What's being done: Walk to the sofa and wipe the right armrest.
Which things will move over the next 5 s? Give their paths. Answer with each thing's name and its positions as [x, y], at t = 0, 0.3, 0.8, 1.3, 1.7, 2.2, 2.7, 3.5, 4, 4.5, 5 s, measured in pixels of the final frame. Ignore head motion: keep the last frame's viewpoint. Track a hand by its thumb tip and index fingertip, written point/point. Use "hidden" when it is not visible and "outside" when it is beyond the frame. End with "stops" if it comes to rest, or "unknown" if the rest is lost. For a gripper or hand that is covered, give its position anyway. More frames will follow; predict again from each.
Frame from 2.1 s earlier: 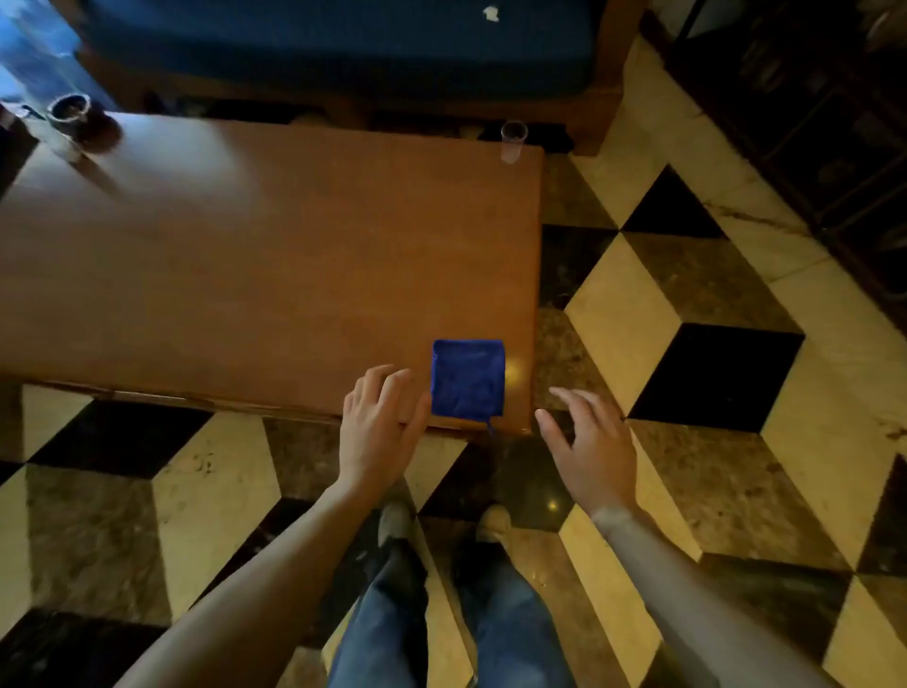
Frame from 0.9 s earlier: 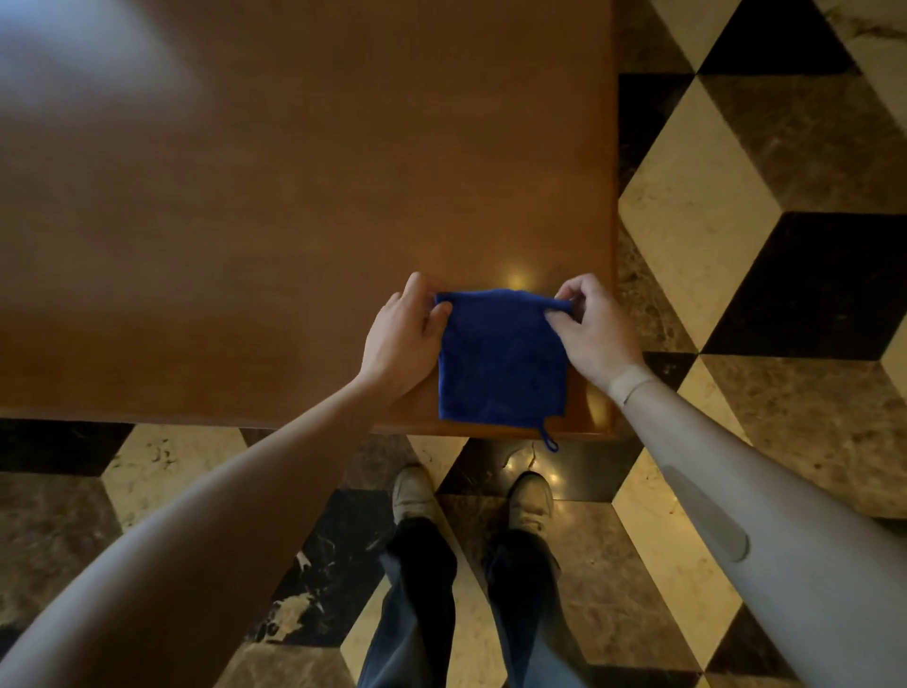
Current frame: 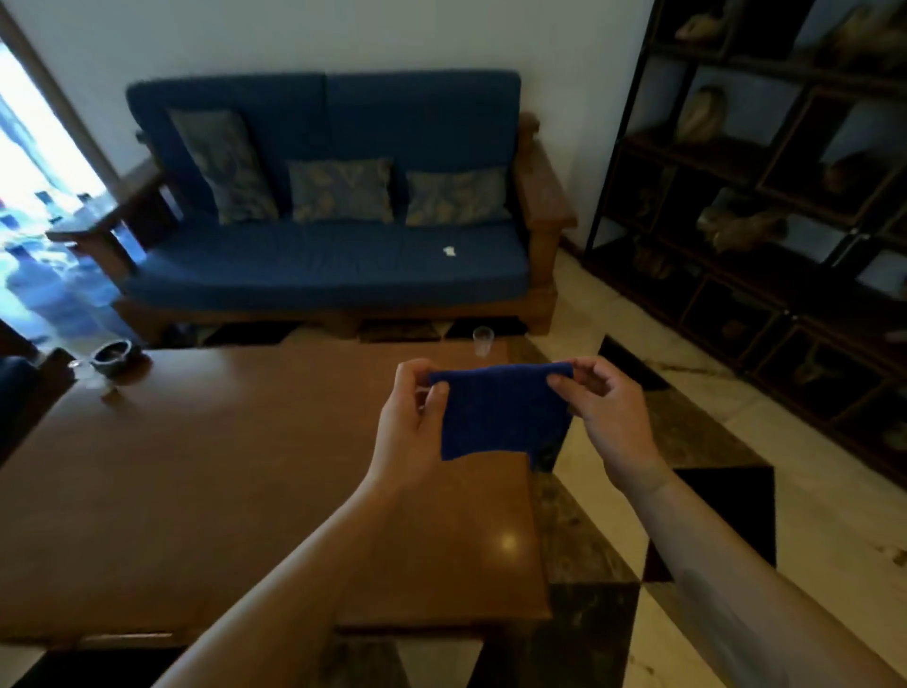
blue cloth: [503, 410] [521, 340] [527, 305] [752, 324] outside outside outside [785, 113] [717, 97] [625, 79] [598, 73]
left hand: [439, 383]/[444, 371] [438, 294]/[443, 275] [447, 248]/[447, 221] [666, 243]/[683, 217] [905, 253]/outside outside [834, 142]/[859, 119] [735, 89]/[737, 78] [678, 73]/[681, 63] [593, 59]/[598, 48] [570, 56]/[571, 50]
right hand: [554, 371]/[555, 362] [594, 288]/[597, 272] [617, 253]/[621, 237] [884, 280]/[898, 268] outside outside outside [836, 78]/[844, 70] [746, 67]/[749, 60] [650, 57]/[649, 56] [621, 52]/[623, 47]

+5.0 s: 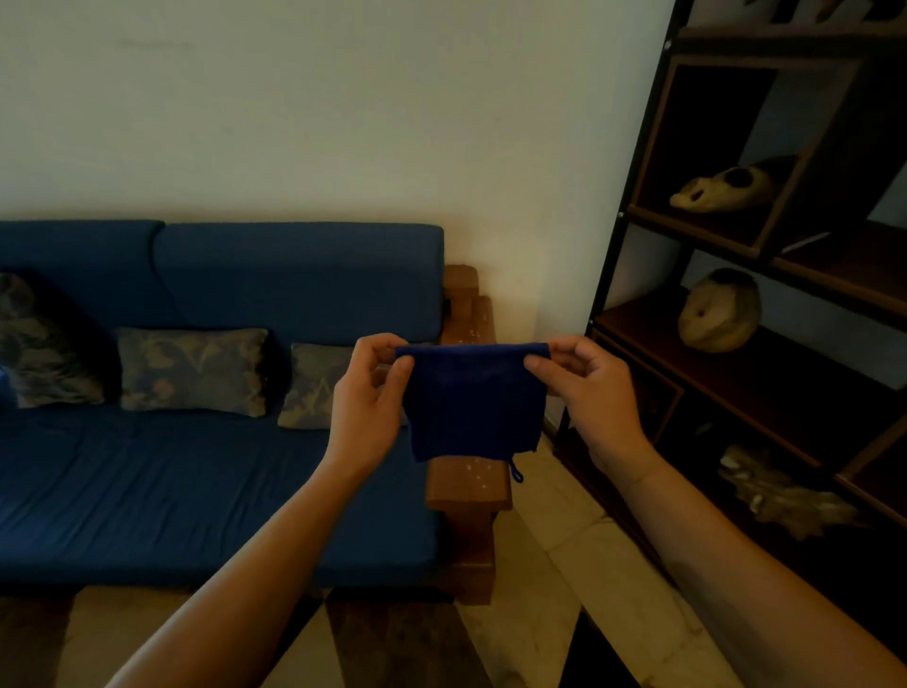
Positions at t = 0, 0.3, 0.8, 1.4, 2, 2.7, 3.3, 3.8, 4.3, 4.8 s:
blue cloth: [475, 400] [497, 324] [485, 299] [476, 362] [470, 473] [470, 473] [472, 415] [456, 465] [474, 417] [460, 376]
left hand: [404, 357]/[407, 344] [440, 296]/[441, 284] [435, 275]/[435, 265] [435, 346]/[437, 336] [434, 458]/[436, 451] [482, 477]/[477, 456] [488, 424]/[481, 400] [475, 484]/[464, 456] [494, 428]/[490, 407] [474, 386]/[464, 369]
right hand: [531, 355]/[535, 347] [540, 291]/[541, 284] [522, 273]/[524, 265] [509, 345]/[510, 341] [496, 457]/[499, 453] [491, 448]/[494, 439] [473, 401]/[477, 389] [499, 421]/[504, 424] [503, 424]/[502, 428] [508, 395]/[502, 406]

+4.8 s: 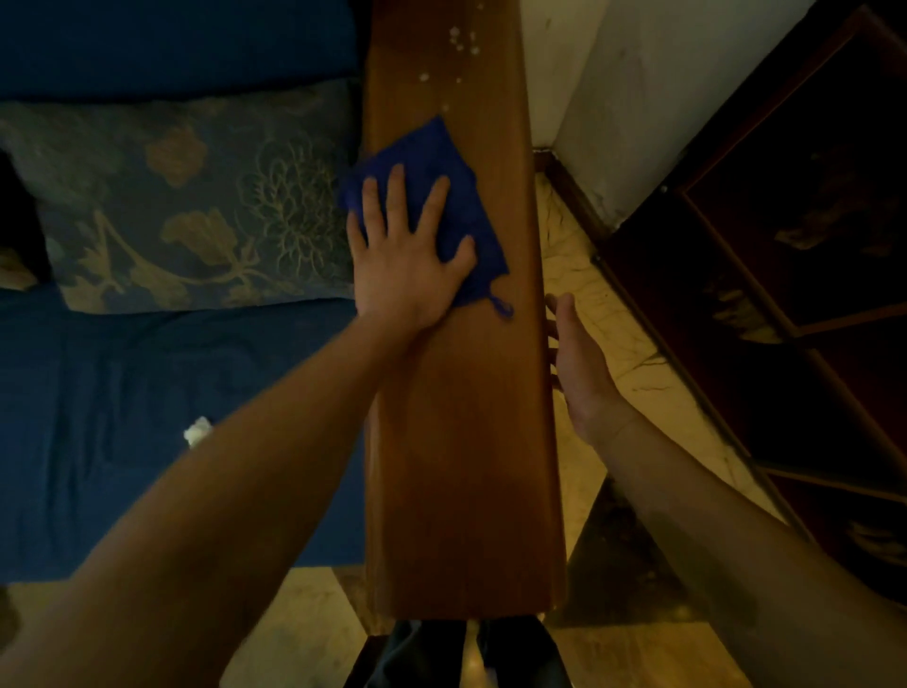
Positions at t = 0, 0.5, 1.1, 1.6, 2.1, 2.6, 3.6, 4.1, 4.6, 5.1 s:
blue cloth: [425, 220] [432, 216] [493, 108] outside [540, 208] [569, 499] [395, 187] [395, 308] [432, 510] [430, 519]
left hand: [466, 252]/[436, 192] [481, 252]/[460, 183] [500, 126]/[517, 84] outside [560, 210]/[534, 223] [538, 619]/[549, 585] [389, 151]/[343, 133] [430, 333]/[404, 280] [440, 579]/[439, 503] [394, 545]/[359, 491]
right hand: [565, 287]/[539, 291] [537, 185]/[527, 201] [534, 156]/[522, 184] [533, 167]/[518, 179] [625, 178]/[593, 196] [513, 256]/[548, 236] [474, 297]/[510, 252] [476, 294]/[509, 249] [467, 487]/[506, 428] [439, 543]/[446, 530]

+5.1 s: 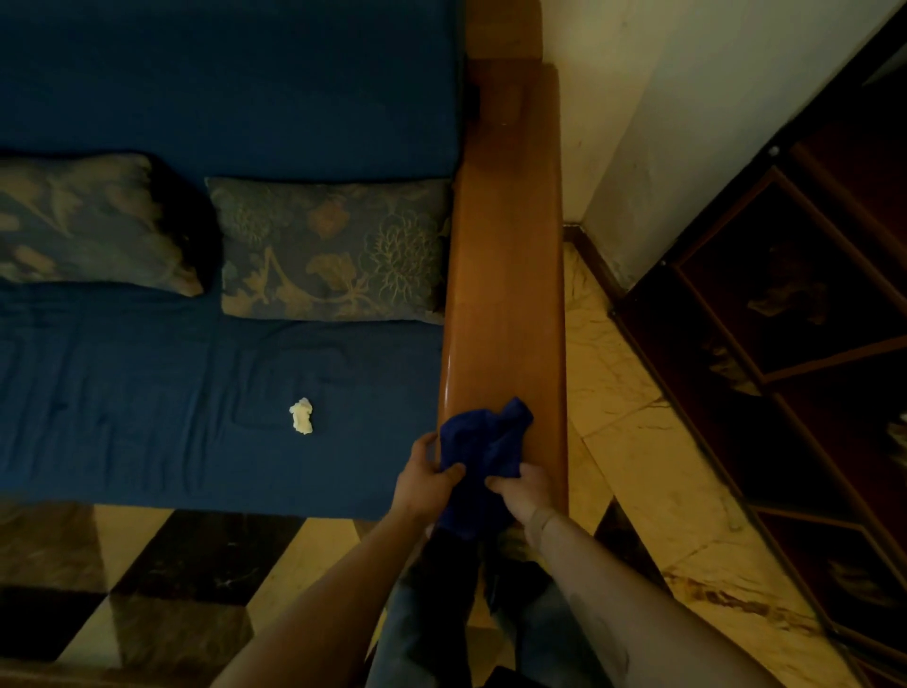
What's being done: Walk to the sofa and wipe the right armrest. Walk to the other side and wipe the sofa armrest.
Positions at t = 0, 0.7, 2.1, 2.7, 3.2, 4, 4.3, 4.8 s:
blue cloth: [482, 461] [432, 329] hidden hidden outside outside outside outside
left hand: [460, 470]/[437, 439] [377, 368]/[363, 302] unknown
right hand: [486, 478]/[490, 472] [480, 316]/[483, 267] unknown

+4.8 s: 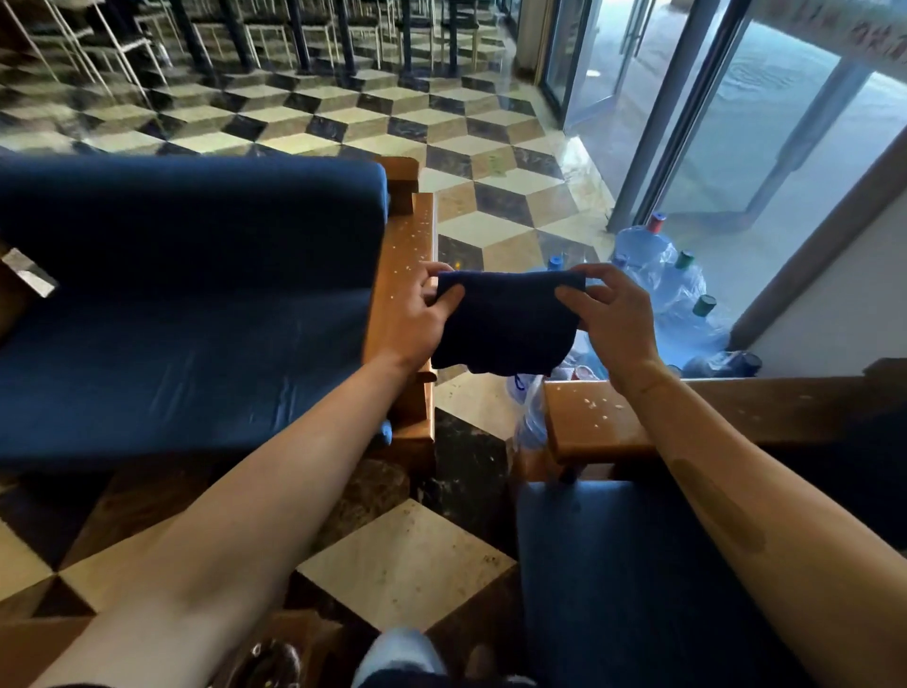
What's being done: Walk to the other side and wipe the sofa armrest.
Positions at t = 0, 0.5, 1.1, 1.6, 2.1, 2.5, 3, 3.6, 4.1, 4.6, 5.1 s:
blue cloth: [507, 322] [495, 221] [511, 171] [621, 189] [709, 235] [715, 280] [584, 373] [576, 406] [600, 409] [670, 407] [671, 428]
left hand: [465, 284]/[462, 273] [462, 191]/[463, 181] [489, 147]/[490, 138] [602, 163]/[603, 157] [709, 204]/[715, 194] [723, 247]/[732, 239] [594, 345]/[596, 346] [578, 396]/[594, 385] [603, 435]/[634, 431] [664, 425]/[693, 427] [668, 451]/[681, 459]
right hand: [562, 287]/[566, 271] [536, 202]/[538, 185] [550, 163]/[554, 146] [665, 179]/[675, 164] [766, 241]/[777, 232] [767, 290]/[776, 285] [613, 388]/[619, 388] [602, 424]/[605, 427] [664, 451]/[660, 455] [688, 458]/[685, 459] [731, 478]/[726, 481]

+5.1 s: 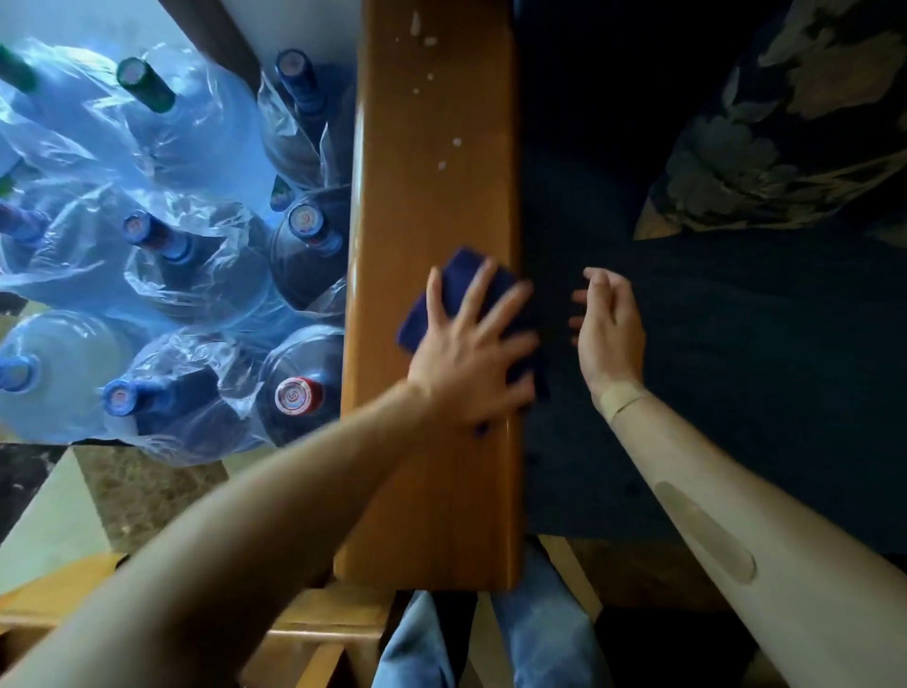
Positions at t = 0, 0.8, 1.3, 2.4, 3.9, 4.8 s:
blue cloth: [471, 323] [388, 454] [386, 358] outside [452, 541] [416, 670]
left hand: [529, 358]/[529, 324] [420, 420]/[397, 378] [415, 391]/[415, 330] outside [515, 613]/[513, 528] [318, 686]/[321, 649]
right hand: [603, 273]/[586, 271] [449, 275]/[458, 224] [468, 183]/[465, 170] [441, 183]/[448, 177] [489, 530]/[517, 468] [455, 644]/[442, 629]

